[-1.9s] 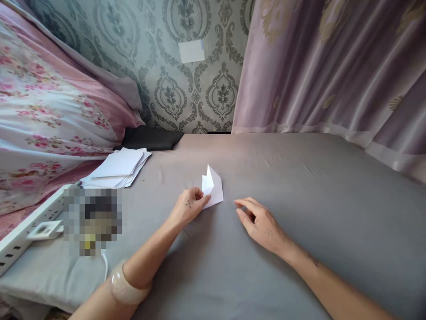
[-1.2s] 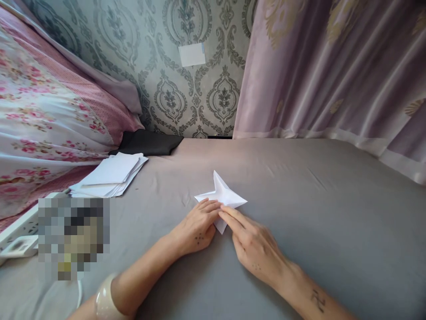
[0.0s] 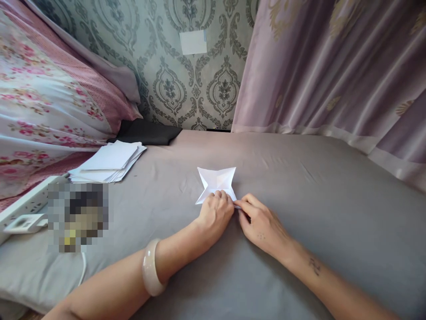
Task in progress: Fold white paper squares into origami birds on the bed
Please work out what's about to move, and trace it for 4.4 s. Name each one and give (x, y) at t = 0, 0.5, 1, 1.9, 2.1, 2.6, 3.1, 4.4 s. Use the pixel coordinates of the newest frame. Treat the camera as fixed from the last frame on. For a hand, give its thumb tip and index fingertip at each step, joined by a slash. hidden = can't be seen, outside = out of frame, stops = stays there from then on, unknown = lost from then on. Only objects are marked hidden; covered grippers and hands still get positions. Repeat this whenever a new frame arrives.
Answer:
white folded origami paper: (217, 184) (218, 187) (218, 186) (220, 183) (220, 182) (220, 182) (224, 184) (227, 185)
left hand: (223, 204)/(226, 205) (232, 209)/(228, 215) (234, 205)/(232, 213) (233, 202)/(233, 210) (233, 202)/(232, 210) (232, 201)/(233, 210) (220, 196)/(216, 202) (224, 189)/(219, 189)
right hand: (244, 210)/(233, 206) (250, 215)/(243, 217) (248, 211)/(245, 213) (255, 217)/(243, 217) (257, 218)/(244, 217) (250, 214)/(239, 203) (236, 222)/(233, 209) (226, 220)/(229, 201)

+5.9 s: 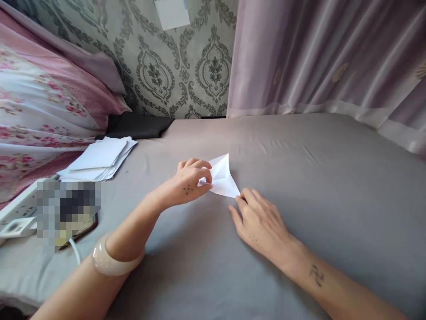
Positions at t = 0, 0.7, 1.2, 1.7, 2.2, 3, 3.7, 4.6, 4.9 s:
white folded origami paper: (220, 177) (206, 175) (203, 172) (203, 171) (201, 171) (196, 174) (198, 172) (199, 176) (200, 171)
left hand: (210, 185)/(208, 187) (183, 209)/(187, 205) (181, 201)/(186, 201) (184, 199)/(187, 201) (183, 196)/(185, 202) (178, 197)/(181, 197) (196, 206)/(200, 203) (202, 209)/(203, 199) (203, 209)/(203, 197)
right hand: (233, 207)/(236, 206) (210, 197)/(208, 203) (199, 190)/(208, 198) (200, 189)/(207, 197) (198, 189)/(205, 194) (200, 189)/(206, 190) (198, 188)/(206, 190) (205, 176)/(205, 181) (199, 183)/(192, 190)

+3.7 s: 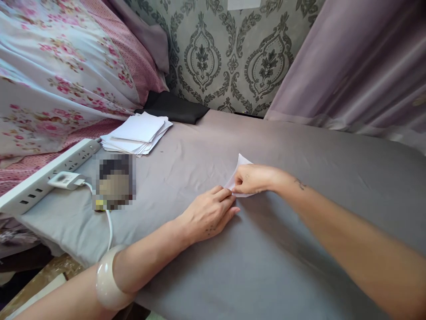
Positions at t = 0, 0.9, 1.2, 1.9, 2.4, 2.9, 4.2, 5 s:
left hand: (238, 210)/(237, 206) (244, 215)/(239, 202) (244, 215)/(239, 200) (245, 213)/(244, 199) (242, 213)/(245, 196) (242, 215)/(247, 197) (224, 191)/(224, 189) (220, 192)/(223, 188)
right hand: (237, 190)/(246, 194) (256, 180)/(251, 186) (252, 187)/(241, 192) (262, 200)/(248, 194) (261, 206)/(247, 193) (261, 209)/(246, 193) (251, 216)/(241, 198) (238, 218)/(236, 196)

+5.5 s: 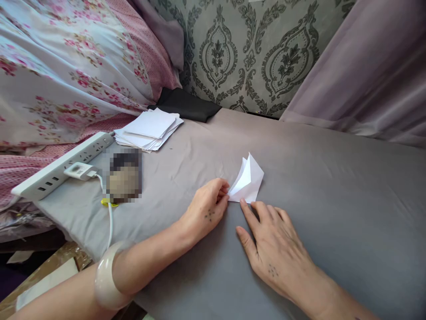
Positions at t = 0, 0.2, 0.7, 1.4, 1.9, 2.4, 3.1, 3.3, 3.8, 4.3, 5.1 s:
white folded origami paper: (247, 181) (246, 182) (245, 181) (247, 184) (260, 189) (267, 190) (293, 194) (286, 195) (295, 198) (290, 192) (288, 204)
left hand: (225, 196)/(230, 192) (221, 192)/(222, 187) (216, 184)/(215, 183) (218, 189)/(217, 189) (228, 187)/(223, 191) (246, 191)/(244, 190) (281, 190)/(272, 189) (284, 189)/(277, 185) (289, 196)/(286, 193) (279, 185)/(278, 185) (273, 183)/(272, 184)
right hand: (241, 226)/(240, 202) (236, 226)/(236, 201) (219, 228)/(226, 200) (257, 222)/(248, 218) (275, 224)/(264, 216) (298, 224)/(284, 197) (289, 219)/(286, 220) (285, 220)/(281, 221) (309, 207)/(302, 215) (308, 210)/(294, 202) (309, 254)/(286, 208)

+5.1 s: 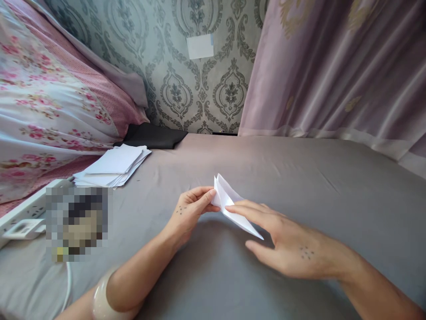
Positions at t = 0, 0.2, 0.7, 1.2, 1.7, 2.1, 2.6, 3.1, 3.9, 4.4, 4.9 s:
white folded origami paper: (232, 204) (233, 204) (229, 202) (234, 213) (238, 208) (228, 189) (234, 188) (231, 196) (230, 197) (235, 198) (230, 199)
left hand: (218, 190)/(222, 192) (219, 190)/(222, 192) (214, 188)/(219, 189) (229, 205)/(224, 206) (235, 216)/(235, 211) (217, 192)/(218, 192) (219, 200)/(222, 198) (224, 207)/(232, 204) (222, 205)/(223, 201) (228, 209)/(228, 207) (224, 206)/(228, 204)
right hand: (252, 242)/(227, 209) (249, 232)/(227, 211) (250, 225)/(233, 220) (240, 214)/(236, 199) (242, 210)/(240, 190) (265, 193)/(265, 184) (248, 198)/(249, 195) (241, 209)/(239, 201) (242, 220)/(244, 197) (240, 211)/(242, 197) (239, 215)/(241, 209)

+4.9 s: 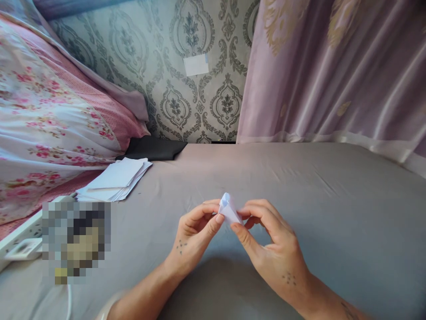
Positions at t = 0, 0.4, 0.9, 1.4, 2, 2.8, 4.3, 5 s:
white folded origami paper: (229, 210) (227, 212) (224, 207) (221, 199) (227, 206) (233, 205) (229, 204) (222, 207)
left hand: (223, 216)/(227, 214) (224, 221)/(225, 215) (222, 215)/(220, 214) (217, 209)/(219, 206) (228, 221)/(225, 214) (223, 209)/(231, 217) (231, 224)/(225, 203) (231, 222)/(230, 213)
right hand: (239, 225)/(239, 219) (239, 228)/(234, 220) (235, 220)/(233, 222) (236, 228)/(234, 213) (237, 224)/(232, 223) (232, 218)/(235, 234) (230, 222)/(232, 232) (237, 224)/(236, 223)

